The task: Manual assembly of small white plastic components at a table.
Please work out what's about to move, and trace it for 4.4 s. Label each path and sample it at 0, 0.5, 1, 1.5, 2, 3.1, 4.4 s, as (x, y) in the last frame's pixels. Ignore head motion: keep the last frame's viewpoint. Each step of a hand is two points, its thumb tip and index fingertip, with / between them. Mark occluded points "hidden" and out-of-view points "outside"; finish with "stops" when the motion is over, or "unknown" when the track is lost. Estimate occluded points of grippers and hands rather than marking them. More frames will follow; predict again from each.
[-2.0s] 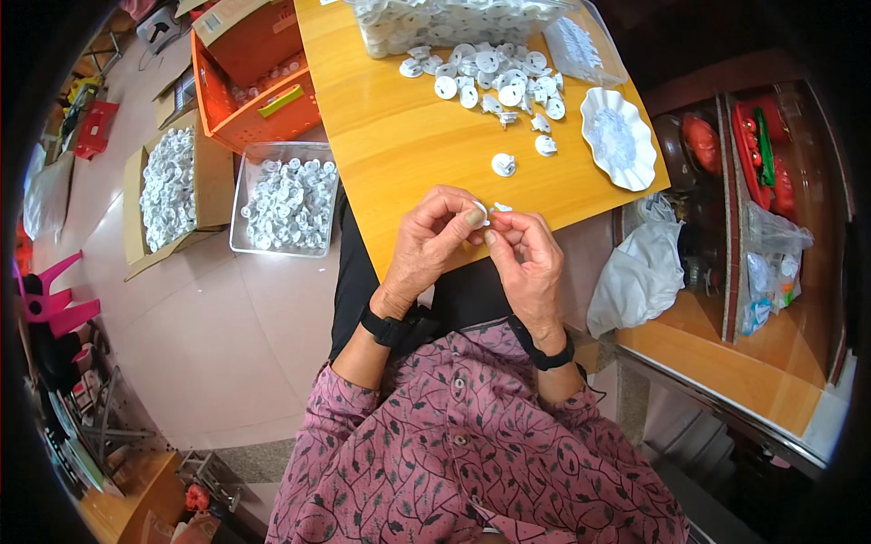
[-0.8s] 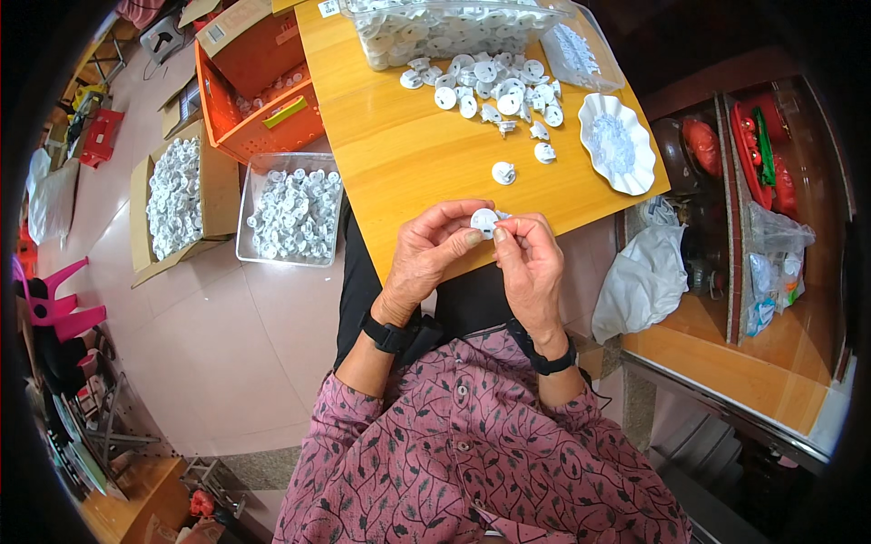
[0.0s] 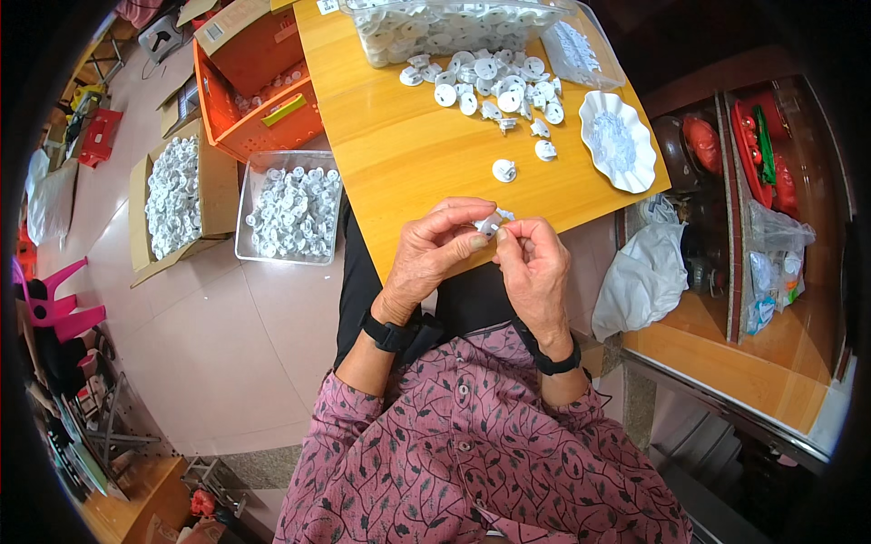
white round plastic disc: (487, 224) (487, 229) (485, 224) (485, 222) (485, 223) (413, 212) hidden
left hand: (483, 241)/(490, 211) (485, 245)/(493, 221) (481, 238)/(486, 209) (481, 236)/(486, 212) (481, 235)/(489, 211) (400, 220)/(406, 196) (443, 140)/(433, 128)
right hand: (500, 234)/(508, 234) (498, 233)/(506, 235) (501, 233)/(500, 234) (500, 224)/(503, 225) (498, 223)/(501, 224) (472, 228)/(476, 229) (509, 237)/(504, 225)

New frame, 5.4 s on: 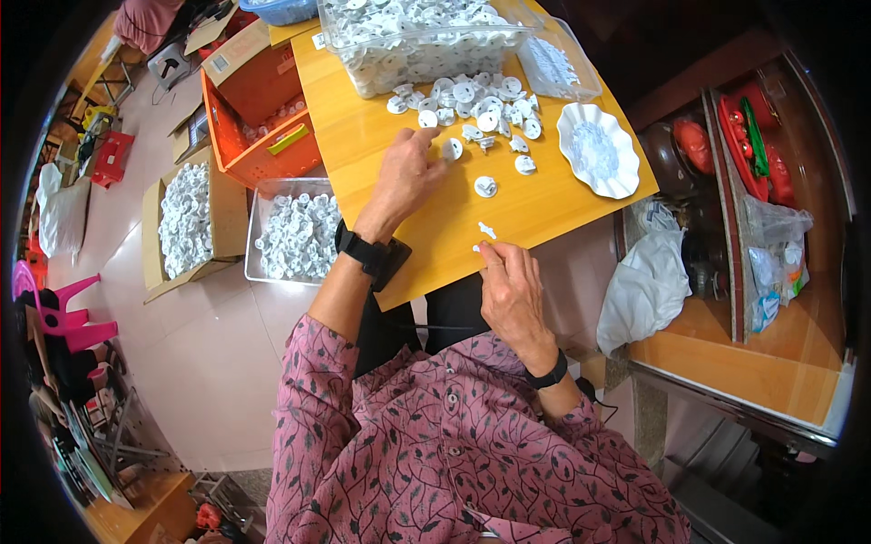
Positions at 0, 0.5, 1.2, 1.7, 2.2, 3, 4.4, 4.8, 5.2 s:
white round plastic disc: (452, 148) (445, 173) (433, 216) (428, 223) (428, 223) (438, 227) (441, 230) stops
tiny white plastic pin: (476, 248) (476, 245) (476, 244) (475, 244) (473, 240) (470, 234) (464, 235) hidden hidden
left hand: (443, 159)/(438, 144) (452, 181)/(446, 170) (420, 207)/(436, 196) (416, 215)/(432, 201) (417, 219)/(430, 209) (440, 232)/(445, 210) (421, 226)/(448, 214) (439, 246)/(446, 213) (438, 245)/(445, 220)
right hand: (489, 272)/(486, 246) (479, 274)/(481, 245) (484, 273)/(484, 270) (477, 246)/(477, 240) (480, 238)/(480, 232) (480, 234)/(479, 230) (467, 240)/(475, 236) stops

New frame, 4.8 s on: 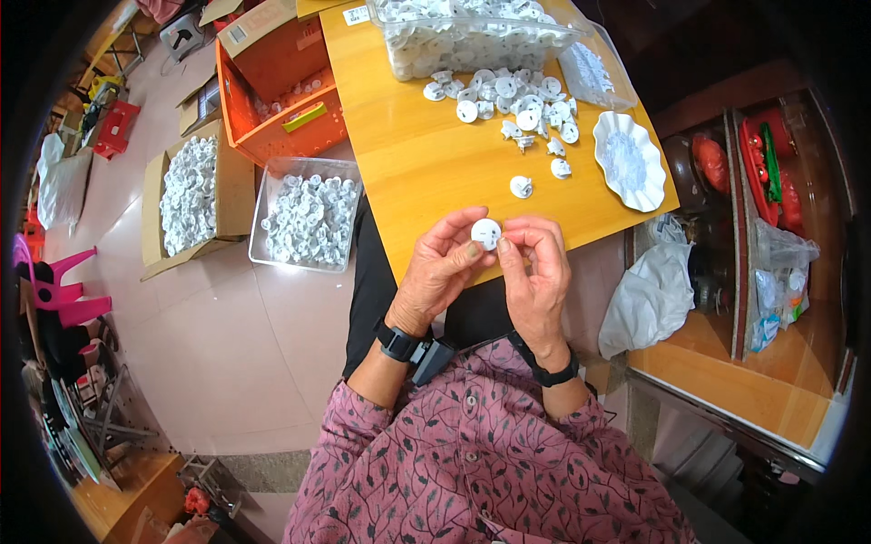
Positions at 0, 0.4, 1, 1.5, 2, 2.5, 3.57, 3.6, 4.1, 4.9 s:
white round plastic disc: (486, 234) (486, 235) (486, 236) (487, 238) (485, 238) (485, 238) (488, 242) (488, 241) (426, 217) hidden
left hand: (475, 245)/(483, 211) (475, 244)/(482, 219) (479, 246)/(484, 219) (479, 247)/(486, 220) (484, 252)/(487, 224) (480, 248)/(486, 220) (483, 251)/(491, 227) (483, 252)/(491, 227) (408, 217)/(420, 197) (435, 205)/(436, 195)
right hand: (505, 241)/(511, 237) (501, 243)/(508, 239) (501, 245)/(507, 241) (500, 245)/(508, 241) (500, 246)/(508, 241) (501, 247)/(506, 241) (503, 244)/(507, 243) (503, 244)/(506, 243) (511, 233)/(509, 230) (543, 205)/(544, 185)

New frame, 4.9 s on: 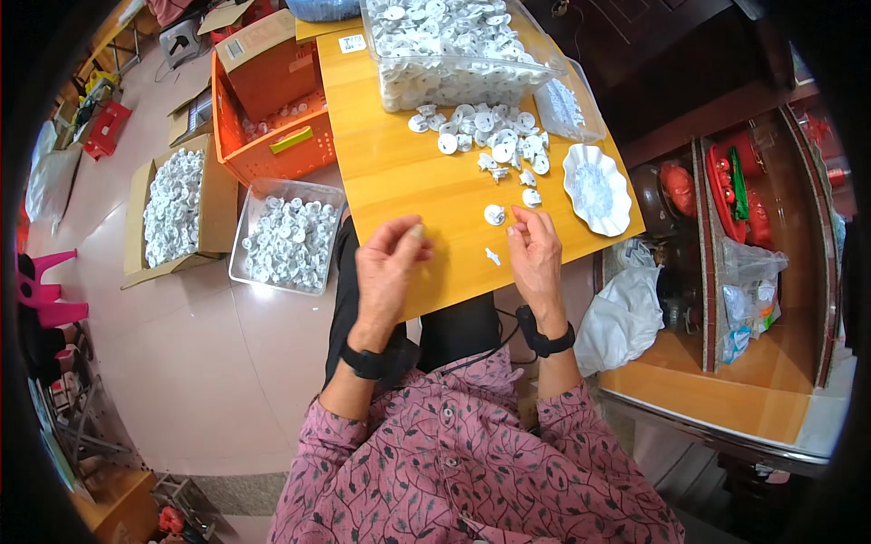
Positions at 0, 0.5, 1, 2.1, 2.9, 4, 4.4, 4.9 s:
white round plastic disc: (494, 214) (494, 214) (494, 214) (466, 225) (457, 239) (470, 252) stops
tiny white plastic pin: hidden (495, 256) (495, 256) (495, 256) (480, 287) (483, 259) hidden hidden
left hand: (416, 230)/(418, 221) (441, 245)/(442, 238) (454, 243)/(449, 238) (458, 221)/(457, 216) (436, 237)/(453, 217) (451, 254)/(469, 233) (455, 257)/(473, 236) (465, 266)/(476, 241)
right hand: (516, 232)/(516, 213) (510, 266)/(511, 263) (517, 276)/(518, 271) (499, 282)/(496, 264) (488, 299)/(485, 290) (483, 265)/(490, 262) stops

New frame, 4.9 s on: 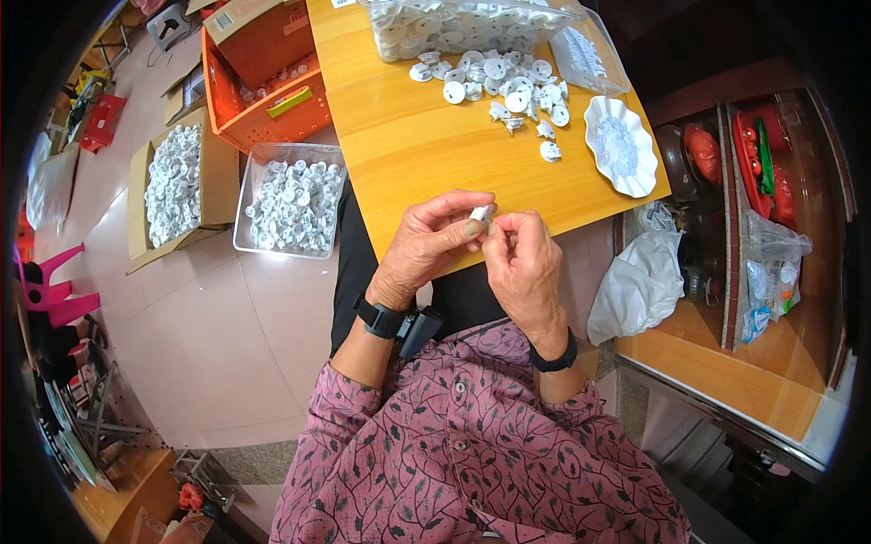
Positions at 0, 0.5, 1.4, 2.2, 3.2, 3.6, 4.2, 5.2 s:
white round plastic disc: (482, 215) (482, 215) (480, 209) (478, 213) (476, 216) (464, 218) hidden hidden
white round plastic disc: (550, 151) (550, 151) (550, 151) (550, 151) (550, 151) (550, 151) (550, 151) (536, 179)
left hand: (475, 227)/(487, 199) (481, 227)/(491, 203) (469, 213)/(476, 197) (460, 209)/(475, 198) (460, 206)/(475, 199) (451, 203)/(462, 198) (272, 187)/(269, 182) (470, 219)/(474, 213)
right hand: (492, 230)/(505, 224) (490, 229)/(504, 225) (486, 229)/(497, 227) (486, 222)/(490, 223) (486, 221)/(486, 224) (486, 222)/(486, 225) (537, 245)/(540, 239) (543, 188)/(538, 172)

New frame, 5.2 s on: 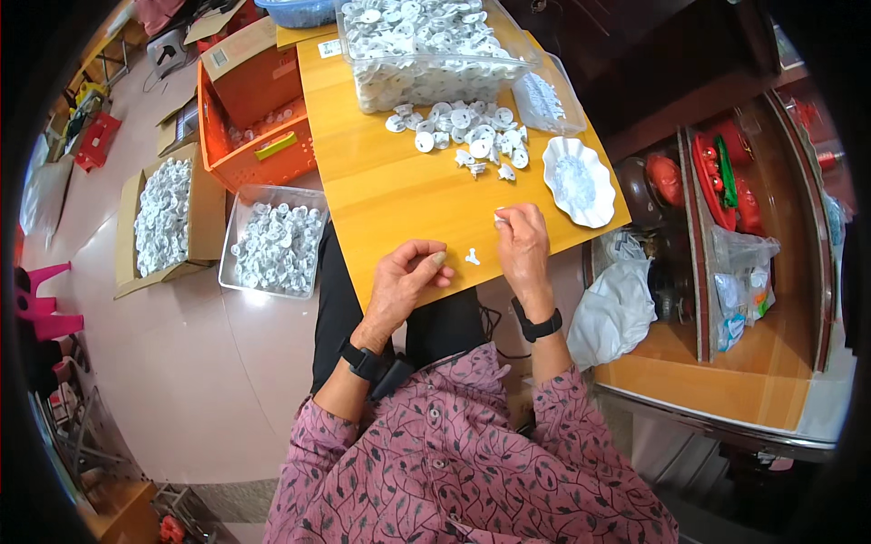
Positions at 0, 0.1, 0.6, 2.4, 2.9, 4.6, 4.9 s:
white round plastic disc: (499, 218) (489, 224) (444, 255) (420, 252) hidden hidden hidden
left hand: (439, 256)/(444, 251) (439, 254)/(445, 250) (443, 259)/(449, 243) (417, 248)/(429, 236) unknown
right hand: (506, 225)/(502, 212) (494, 230)/(495, 222) (463, 252)/(459, 245) (492, 260)/(496, 249) (500, 255)/(502, 253) (495, 262)/(485, 249) (503, 259)/(497, 245)

